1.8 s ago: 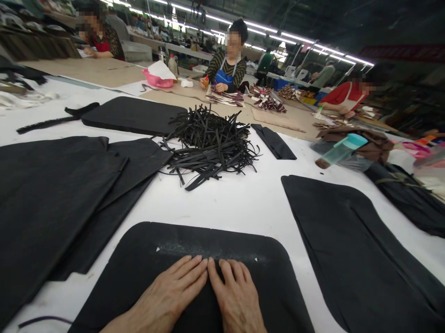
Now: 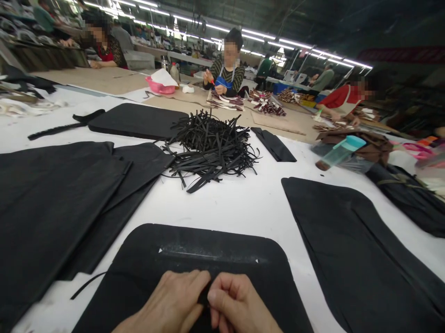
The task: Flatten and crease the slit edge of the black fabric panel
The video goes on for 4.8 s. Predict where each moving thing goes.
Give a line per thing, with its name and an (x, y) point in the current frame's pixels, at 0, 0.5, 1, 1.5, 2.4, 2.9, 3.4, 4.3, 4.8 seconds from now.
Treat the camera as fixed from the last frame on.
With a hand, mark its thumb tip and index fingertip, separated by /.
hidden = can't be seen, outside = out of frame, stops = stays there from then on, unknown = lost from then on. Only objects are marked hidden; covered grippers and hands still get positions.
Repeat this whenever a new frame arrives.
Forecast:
thin black strip: (163, 285) (212, 255) (211, 252) (211, 249) (216, 249) (214, 248) (212, 248) stops
left hand: (195, 305)/(205, 297) (160, 246)/(158, 259) (157, 240)/(155, 249) (157, 240)/(154, 248) (156, 254)/(173, 248) unknown
right hand: (206, 290)/(215, 312) (259, 255)/(264, 273) unknown

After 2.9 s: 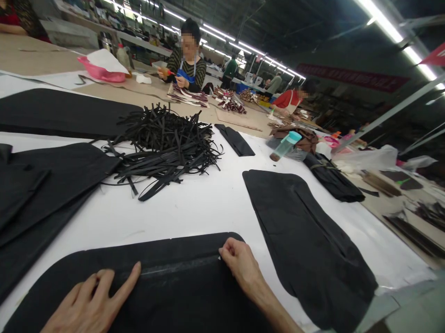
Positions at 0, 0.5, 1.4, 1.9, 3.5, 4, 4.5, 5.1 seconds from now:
black fabric panel with slit: (163, 296) (163, 296) (163, 296) (163, 296) (163, 296) (163, 296) (163, 296) (163, 308)
right hand: (224, 250)/(227, 259) (225, 250)/(229, 256) (204, 268)/(191, 260) (185, 272)/(174, 257) (227, 251)/(211, 243) unknown

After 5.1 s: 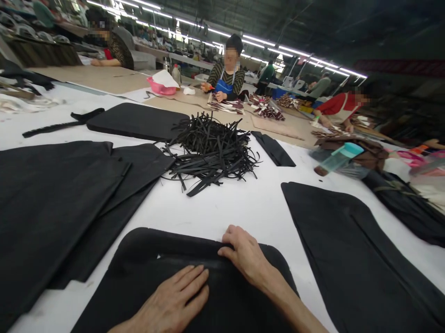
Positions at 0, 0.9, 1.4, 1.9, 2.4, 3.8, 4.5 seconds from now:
black fabric panel with slit: (209, 296) outside (196, 295) (198, 308) (196, 305) (204, 304) (212, 298)
left hand: (190, 300)/(211, 290) (231, 278)/(236, 285) (223, 280)/(227, 284) (157, 267)/(167, 276) (184, 266)/(193, 273) (164, 280)/(187, 273) (150, 277)/(176, 273)
right hand: (221, 248)/(225, 251) (242, 240)/(237, 239) (251, 276)/(240, 278) (252, 275)/(242, 282) (217, 270)/(209, 274) (236, 285)/(225, 273) (272, 286)/(259, 272)

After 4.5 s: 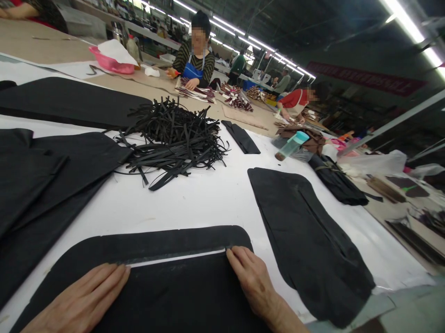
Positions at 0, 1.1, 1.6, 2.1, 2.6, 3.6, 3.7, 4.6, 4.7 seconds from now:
black fabric panel with slit: (170, 291) (158, 286) (159, 290) (178, 292) (170, 293) (171, 293) (171, 293) (172, 287) (170, 290)
left hand: (98, 289)/(131, 277) (199, 270)/(219, 257) (202, 271)/(219, 257) (182, 283)/(192, 267) (191, 272)/(204, 259) (168, 301)/(178, 281) (151, 304)/(163, 286) (80, 292)/(121, 262) (75, 294)/(120, 263)
right hand: (234, 262)/(224, 252) (230, 268)/(221, 255) (233, 265)/(219, 258) (236, 264)/(224, 256) (216, 269)/(204, 259) (229, 266)/(219, 269) (219, 269)/(211, 276) (141, 275)/(120, 261) (141, 277)/(120, 260)

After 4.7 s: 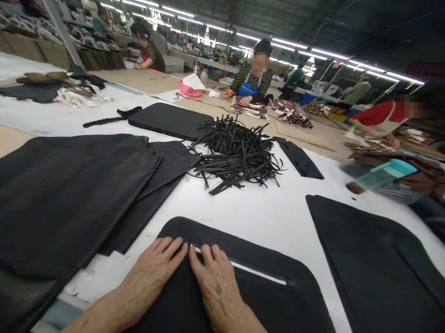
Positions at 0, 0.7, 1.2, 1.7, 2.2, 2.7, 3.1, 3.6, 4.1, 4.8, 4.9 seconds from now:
left hand: (163, 259)/(188, 249) (164, 255)/(190, 250) (163, 256)/(187, 250) (162, 254)/(187, 247) (187, 243)/(199, 251) (192, 242)/(201, 250) (196, 241)/(200, 250) (198, 240)/(202, 246) (200, 238)/(200, 247) (198, 236)/(199, 244) (197, 237)/(200, 241)
right hand: (203, 268)/(191, 246) (220, 280)/(213, 264) (286, 309)/(269, 283) (298, 307)/(282, 290) (226, 268)/(222, 272) (211, 256)/(204, 252) (211, 247)/(207, 252) (227, 253)/(223, 257) (242, 257)/(237, 264) (243, 255)/(239, 259) (243, 254)/(238, 258)

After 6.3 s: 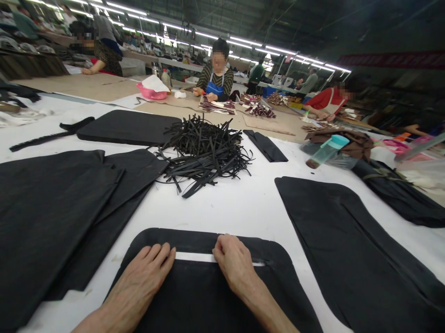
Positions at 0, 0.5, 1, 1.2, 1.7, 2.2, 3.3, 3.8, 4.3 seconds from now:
black fabric panel with slit: (202, 294) (200, 298) (203, 295) (203, 293) (199, 292) (197, 290) (196, 285) stops
left hand: (155, 266)/(176, 252) (168, 274)/(190, 256) (187, 272)/(203, 257) (190, 275)/(204, 259) (197, 276)/(209, 256) (212, 273)/(221, 255) (225, 275)/(236, 258) (231, 269)/(248, 254) (228, 263)/(247, 253)
right hand: (221, 247)/(218, 254) (213, 249)/(210, 253) (235, 255)/(233, 260) (242, 255)/(241, 262) (243, 249)/(241, 255) (244, 247)/(241, 254) (255, 256)/(257, 257) (260, 249)/(261, 253) (258, 253)/(262, 254)

